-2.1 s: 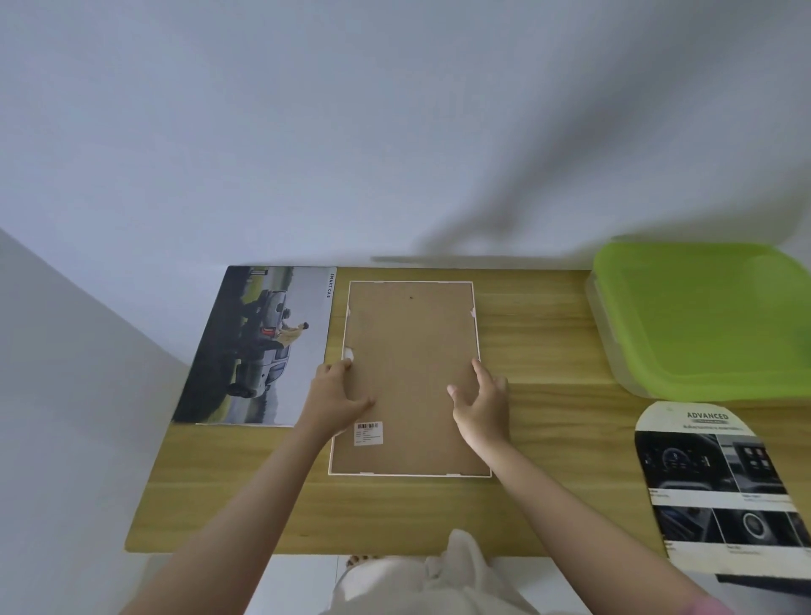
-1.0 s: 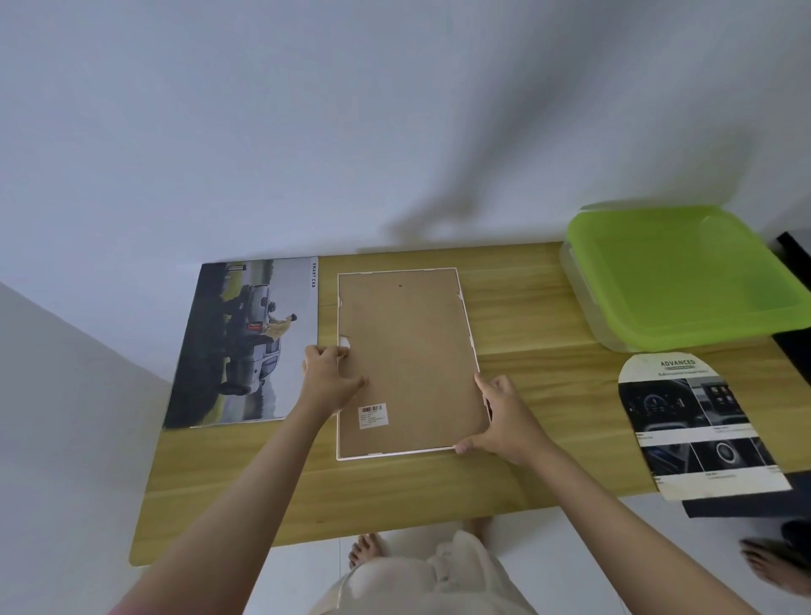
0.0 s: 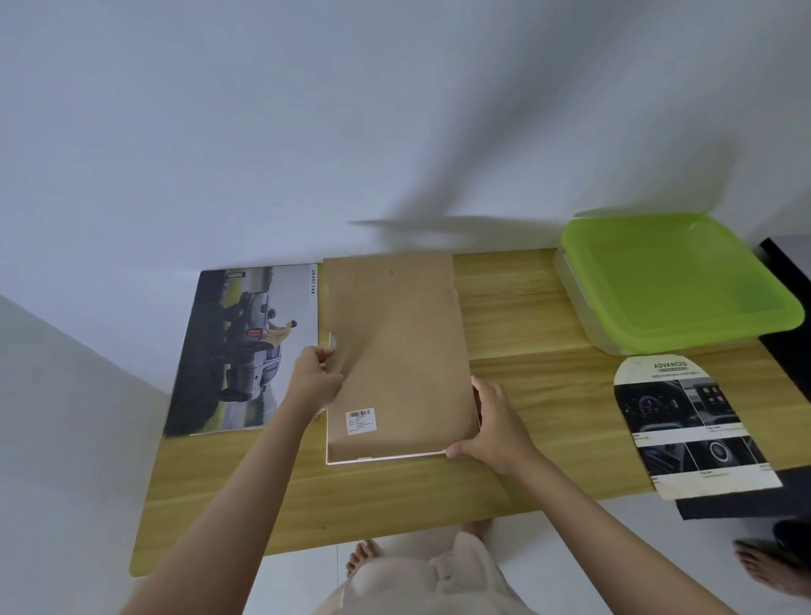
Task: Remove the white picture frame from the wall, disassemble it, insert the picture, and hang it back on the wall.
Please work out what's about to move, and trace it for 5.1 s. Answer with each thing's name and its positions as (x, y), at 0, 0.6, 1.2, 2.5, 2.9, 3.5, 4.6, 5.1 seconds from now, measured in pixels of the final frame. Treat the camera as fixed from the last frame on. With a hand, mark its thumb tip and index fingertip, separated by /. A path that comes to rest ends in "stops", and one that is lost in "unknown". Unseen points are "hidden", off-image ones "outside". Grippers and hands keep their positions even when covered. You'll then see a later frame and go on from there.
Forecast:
brown backing board: (398, 354) (386, 345) (504, 337) (521, 324) stops
left hand: (337, 378)/(329, 353) (326, 362)/(319, 339) (454, 357)/(440, 331) (458, 364)/(437, 339) (349, 404)/(321, 370) (340, 433)/(324, 361) (338, 437)/(321, 362) (331, 397)/(313, 355)
right hand: (442, 455)/(471, 372) (426, 444)/(462, 366) (558, 424)/(576, 361) (524, 384)/(528, 348) (423, 330)/(433, 301) (405, 319)/(423, 277) (438, 355)/(440, 320) (448, 354)/(451, 320)

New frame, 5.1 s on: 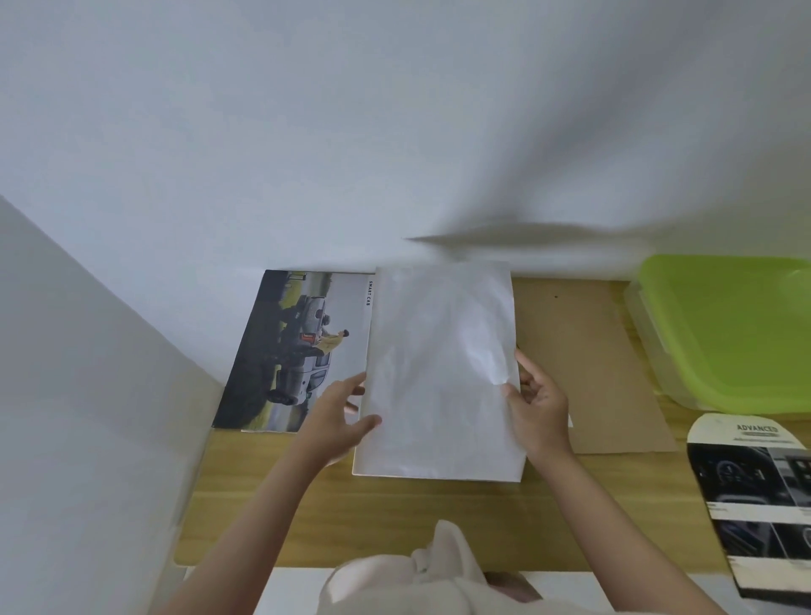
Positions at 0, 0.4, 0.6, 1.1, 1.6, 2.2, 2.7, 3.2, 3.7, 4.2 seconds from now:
white paper sheet: (442, 373) (457, 382) (469, 405) (592, 445) (725, 511) (690, 482) (675, 476) (721, 453) stops
left hand: (381, 414)/(366, 369) (385, 417)/(384, 367) (387, 420)/(402, 375) (556, 418)/(573, 388) (714, 462)/(708, 443) (721, 466)/(677, 413) (734, 468)/(680, 412) (647, 433)/(617, 392) (346, 396)/(328, 370) (258, 414)/(236, 378)
right hand: (506, 386)/(512, 351) (531, 402)/(546, 370) (559, 392)/(582, 367) (778, 438)/(803, 423) outside outside outside (763, 465)/(763, 440) (450, 374)/(455, 354) (349, 295)/(370, 279)

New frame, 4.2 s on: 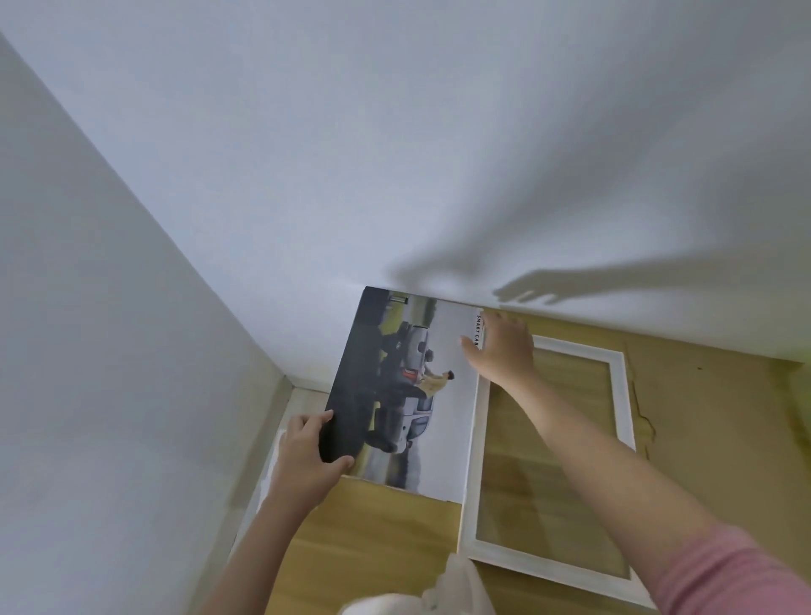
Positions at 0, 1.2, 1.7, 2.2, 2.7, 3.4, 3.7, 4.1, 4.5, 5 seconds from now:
large white picture frame: (554, 457) (554, 457) (554, 457) (554, 457) (554, 457) (547, 445) (539, 438) stops
double-sided car picture: (403, 388) (407, 371) (517, 439) (568, 473) (568, 469) (560, 451) (572, 449) stops
left hand: (354, 456)/(332, 409) (346, 435)/(331, 390) (435, 498)/(422, 458) (505, 553)/(480, 499) (543, 573)/(477, 500) (526, 556)/(462, 476) (568, 551)/(503, 467) (707, 540)/(658, 497) (708, 533)/(655, 487) (674, 524)/(647, 472)
right hand: (461, 334)/(481, 316) (463, 312)/(480, 285) (575, 358)/(588, 335) (618, 406)/(621, 383) (601, 404)/(605, 376) (597, 389)/(602, 363) (645, 415)/(646, 387) (754, 502)/(776, 473) (771, 503)/(802, 494) (767, 499)/(808, 488)

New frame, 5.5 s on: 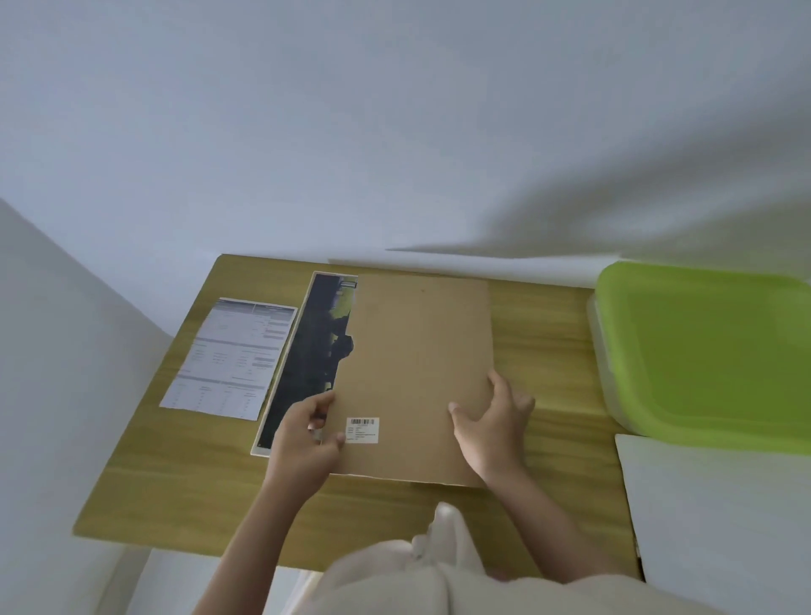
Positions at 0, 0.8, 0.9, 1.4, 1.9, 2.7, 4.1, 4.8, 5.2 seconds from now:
brown backing board: (414, 377) (343, 372) (343, 372) (345, 371) (347, 367) (350, 362) (354, 363) (352, 365) (355, 374)
large white picture frame: (345, 365) (345, 365) (345, 365) (345, 365) (351, 367) (354, 363) (358, 365) (356, 366) (360, 374)
left hand: (340, 436)/(333, 391) (264, 415)/(263, 387) (265, 416)/(265, 392) (268, 430)/(270, 396) (271, 438)/(273, 393) (274, 430)/(275, 386) (277, 431)/(297, 370) (269, 429)/(294, 379) (262, 435)/(289, 392)
right hand: (453, 403)/(492, 371) (385, 403)/(420, 375) (388, 404)/(419, 377) (387, 432)/(409, 402) (380, 467)/(416, 404) (385, 466)/(418, 401) (369, 380)/(413, 330) (379, 342)/(420, 318) (391, 363)/(425, 345)

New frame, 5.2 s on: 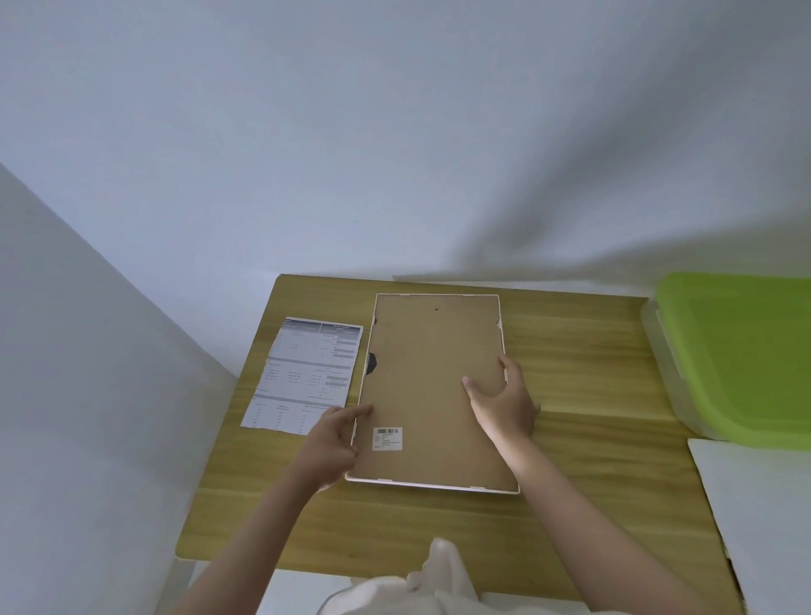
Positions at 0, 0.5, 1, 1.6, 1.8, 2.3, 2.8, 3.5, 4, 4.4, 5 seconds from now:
brown backing board: (435, 388) (457, 338) (473, 290) hidden hidden hidden hidden hidden hidden hidden hidden
large white picture frame: (435, 388) (454, 338) (463, 283) (485, 313) (462, 335) (454, 324) (523, 274) (679, 129) outside outside outside
double-sided car picture: hidden hidden hidden (487, 310) (460, 335) (455, 325) (528, 276) (700, 126) outside outside outside
left hand: (349, 450)/(370, 407) (384, 403)/(393, 354) (418, 379)/(439, 334) (457, 408)/(442, 345) (377, 364)/(361, 333) (331, 371)/(352, 343) (397, 298)/(414, 256) (535, 112)/(537, 15) outside outside outside
right hand: (469, 376)/(497, 358) (498, 346)/(532, 323) (434, 282)/(502, 195) (495, 315)/(555, 244) (508, 340)/(561, 276) (538, 356)/(570, 278) (630, 306)/(679, 215) (796, 147)/outside outside outside outside

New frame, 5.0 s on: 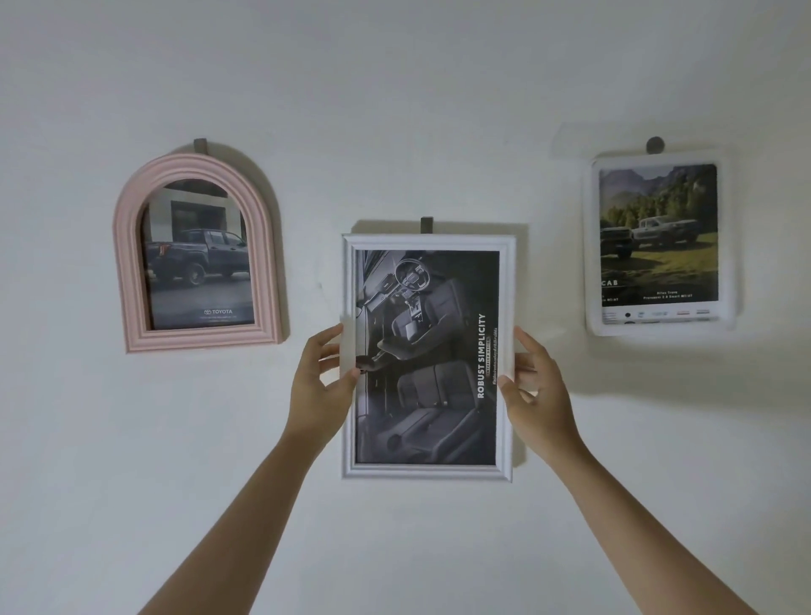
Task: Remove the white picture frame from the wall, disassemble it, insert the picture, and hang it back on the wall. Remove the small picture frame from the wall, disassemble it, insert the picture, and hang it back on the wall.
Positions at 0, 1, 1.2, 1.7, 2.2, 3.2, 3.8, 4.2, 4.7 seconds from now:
small white picture frame: (659, 242) (659, 242) (659, 242) (655, 244) (653, 237) outside outside outside outside
left hand: (358, 370)/(344, 327) (468, 353)/(452, 307) (566, 349)/(552, 297) (615, 336)/(604, 279) (601, 327)/(590, 267) outside outside outside outside
right hand: (500, 378)/(514, 328) (557, 352)/(577, 311) (622, 327)/(663, 287) (665, 338)/(734, 276) (659, 332)/(732, 273) outside outside outside outside

